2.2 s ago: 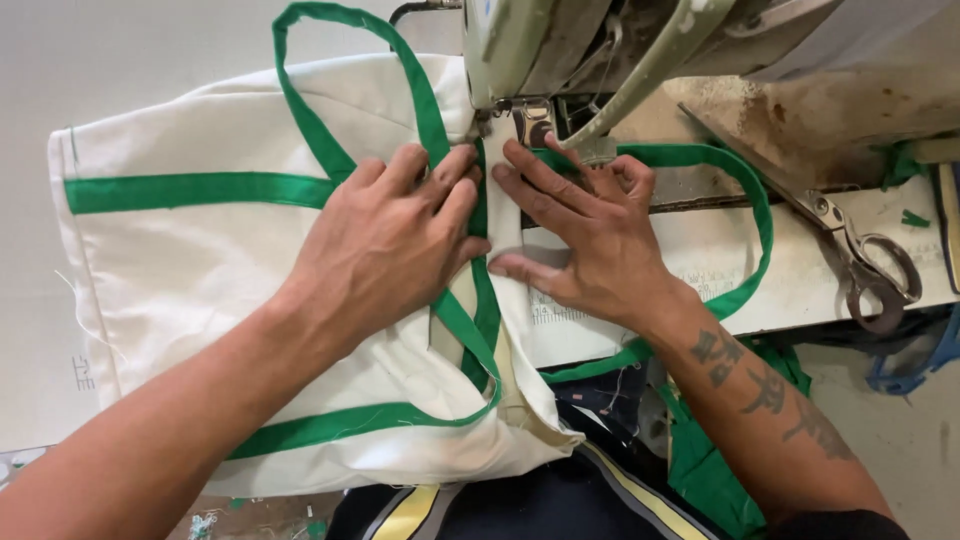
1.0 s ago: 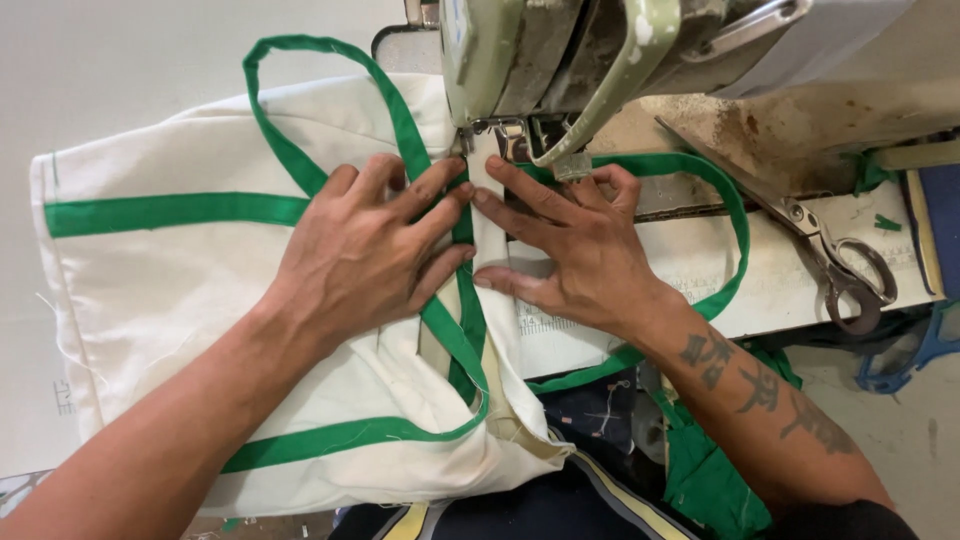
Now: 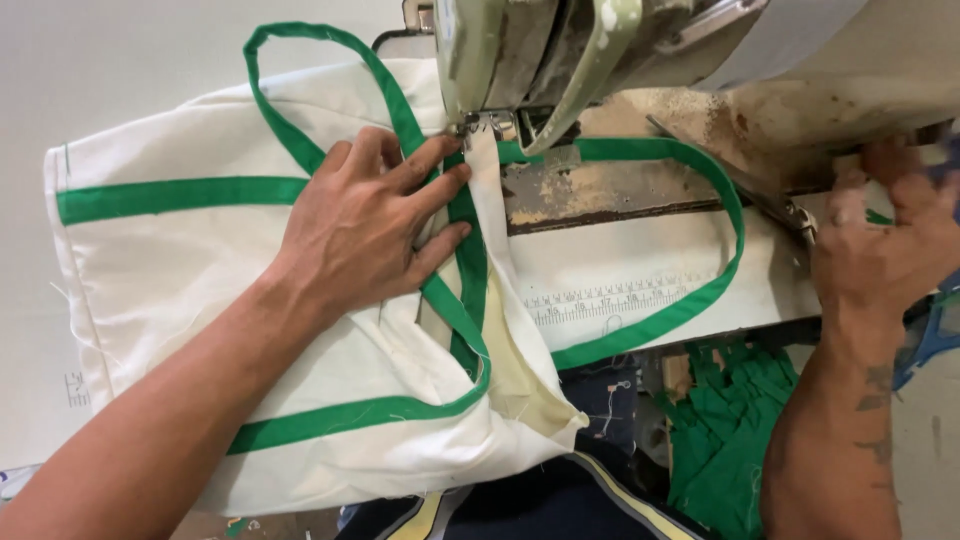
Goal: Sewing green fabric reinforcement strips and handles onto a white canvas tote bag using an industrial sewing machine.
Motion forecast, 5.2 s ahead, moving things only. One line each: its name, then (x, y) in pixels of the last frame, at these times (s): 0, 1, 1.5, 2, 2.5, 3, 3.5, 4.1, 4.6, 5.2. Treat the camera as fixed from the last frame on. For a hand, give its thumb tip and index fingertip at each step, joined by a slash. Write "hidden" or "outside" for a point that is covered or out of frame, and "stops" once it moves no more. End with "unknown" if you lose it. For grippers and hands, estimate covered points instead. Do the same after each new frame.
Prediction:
white canvas tote bag with green handles: (297, 282) (320, 287) (302, 292) (304, 290) (295, 283) (296, 282) (295, 272) (279, 240) (294, 267) (316, 378)
left hand: (468, 231)/(466, 170) (491, 390)/(490, 311) (457, 423)/(489, 316) (480, 313)/(496, 230) (483, 309)/(490, 219) (478, 302)/(476, 219) (473, 294)/(482, 218) (456, 242)/(471, 164) (419, 406)/(450, 385) outside
right hand: (851, 168)/(874, 148) (523, 356)/(553, 351) (513, 363)/(539, 371) (520, 375)/(520, 378) (495, 276)/(481, 197) (490, 282)/(480, 203) (482, 289)/(476, 207) (484, 241)/(475, 152) (583, 299)/(589, 267) (472, 454)/(462, 352)

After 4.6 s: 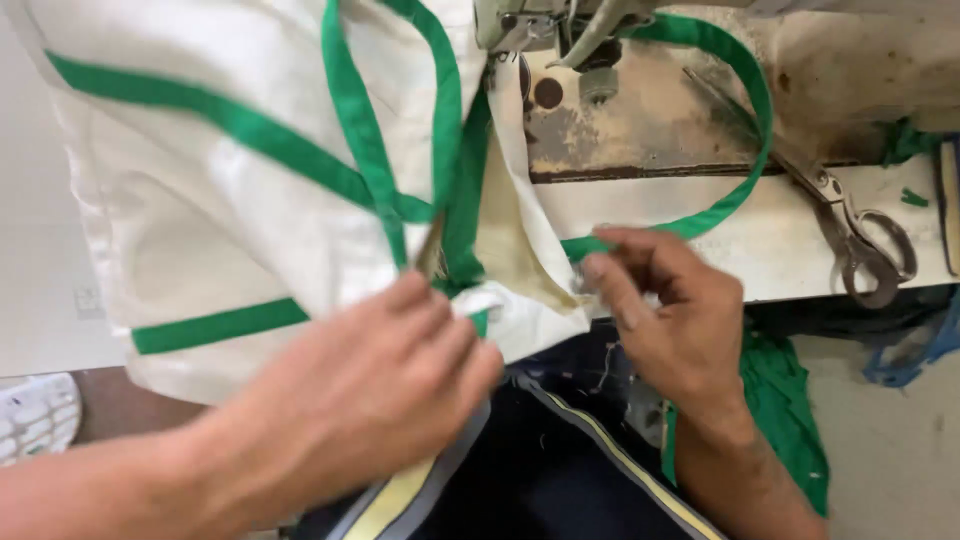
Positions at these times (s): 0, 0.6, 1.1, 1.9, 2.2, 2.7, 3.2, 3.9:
white canvas tote bag with green handles: (300, 195) (316, 299) (337, 220) (314, 208) (311, 196) (306, 200) (311, 212) (301, 200)
left hand: (420, 351)/(453, 332) outside (421, 289)/(434, 193) (492, 275)/(464, 313) (489, 285)/(414, 121) (482, 308)/(501, 268) (464, 308)/(504, 275) (502, 282)/(505, 250)
right hand: (596, 254)/(606, 222) (471, 398)/(468, 291) (475, 433)/(509, 416) (512, 300)/(545, 305) (530, 305)/(558, 310) (496, 355)/(527, 314) (561, 325)/(577, 348) (500, 356)/(512, 352)

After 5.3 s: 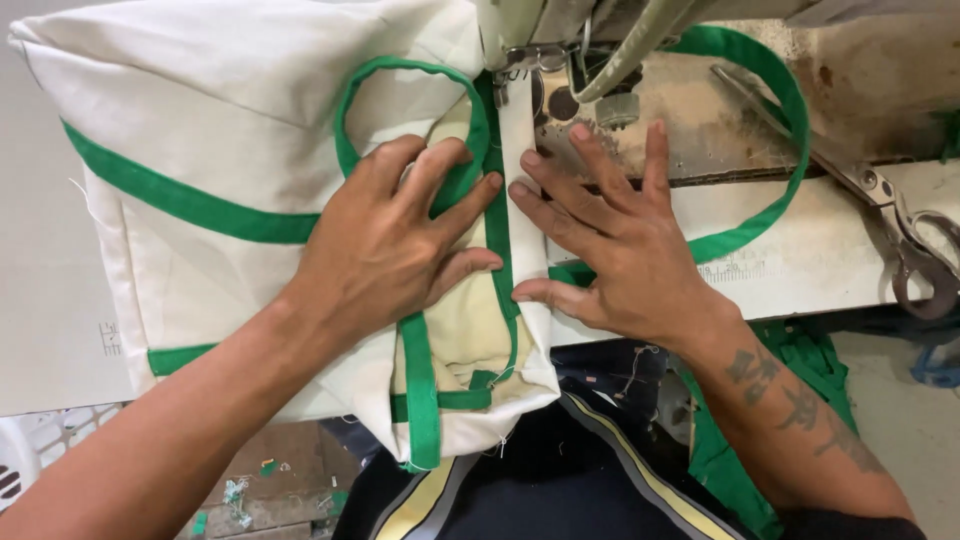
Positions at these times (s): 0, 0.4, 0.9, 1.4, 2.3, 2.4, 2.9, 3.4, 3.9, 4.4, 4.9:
white canvas tote bag with green handles: (300, 210) (319, 211) (296, 206) (296, 208) (298, 161) (291, 155) (300, 206) (314, 190) (298, 172) (300, 187) (290, 188)
left hand: (511, 264)/(494, 175) (447, 172)/(428, 111) (481, 286)/(504, 187) (478, 279)/(508, 211) (455, 205)/(495, 134) (451, 213)/(494, 143) (495, 439)/(472, 441) (484, 302)/(469, 152) (459, 271)/(494, 203) (445, 258)/(500, 211) (476, 271)/(499, 215)
right hand: (507, 295)/(510, 190) (508, 301)/(509, 199) (506, 295)/(505, 195) (504, 298)/(508, 180) (509, 238)/(511, 112) (510, 233)/(511, 104) (570, 184)/(603, 158) (548, 286)/(544, 259) (502, 281)/(532, 273) (539, 303)/(550, 313) (548, 290)/(567, 291)

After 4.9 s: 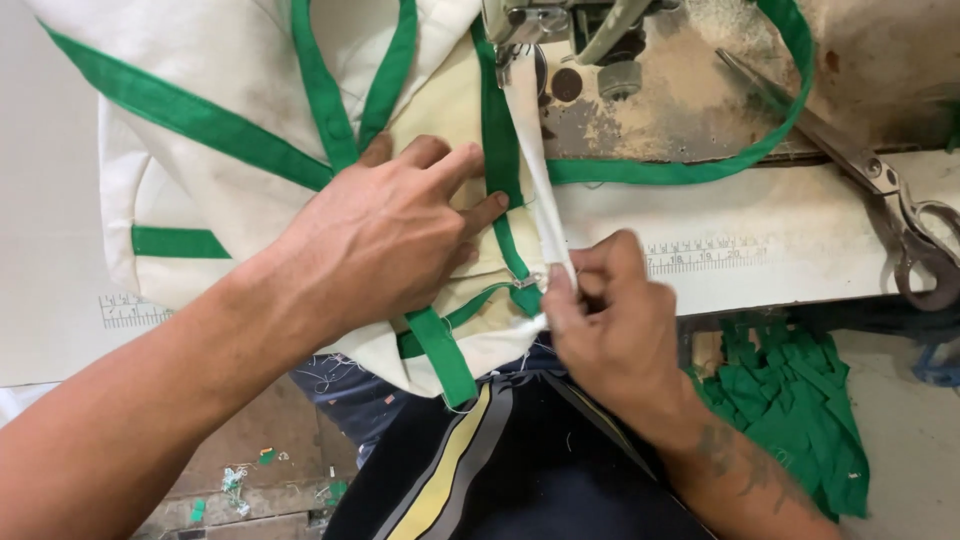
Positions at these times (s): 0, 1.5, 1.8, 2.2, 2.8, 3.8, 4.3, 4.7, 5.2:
white canvas tote bag with green handles: (293, 168) (298, 156) (298, 160) (298, 158) (299, 135) (277, 165) (268, 127) (297, 111) (285, 119)
left hand: (477, 256)/(501, 201) (440, 240)/(485, 197) (468, 247)/(494, 198) (472, 250)/(489, 198) (477, 230)/(507, 154) (495, 360)/(469, 376) (565, 320)/(561, 281) (479, 206)/(478, 180) (468, 229)/(494, 190)
right hand: (548, 277)/(567, 278) (511, 250)/(517, 176) (507, 251)/(510, 176) (510, 252)/(509, 181) (514, 224)/(513, 144) (536, 162)/(520, 113) (518, 298)/(514, 222) (554, 272)/(555, 230) (533, 182)/(556, 177)

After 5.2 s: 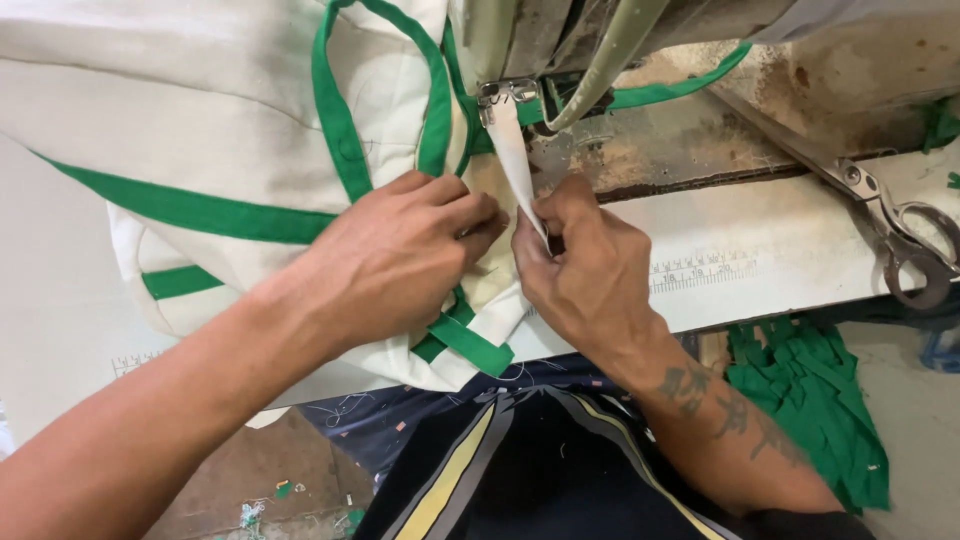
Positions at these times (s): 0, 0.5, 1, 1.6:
left hand: (467, 268)/(489, 229) (471, 208)/(467, 147) (485, 238)/(480, 166) (486, 243)/(496, 193)
right hand: (526, 219)/(547, 214) (523, 245)/(529, 228) (524, 250)/(530, 232) (509, 254)/(513, 221)

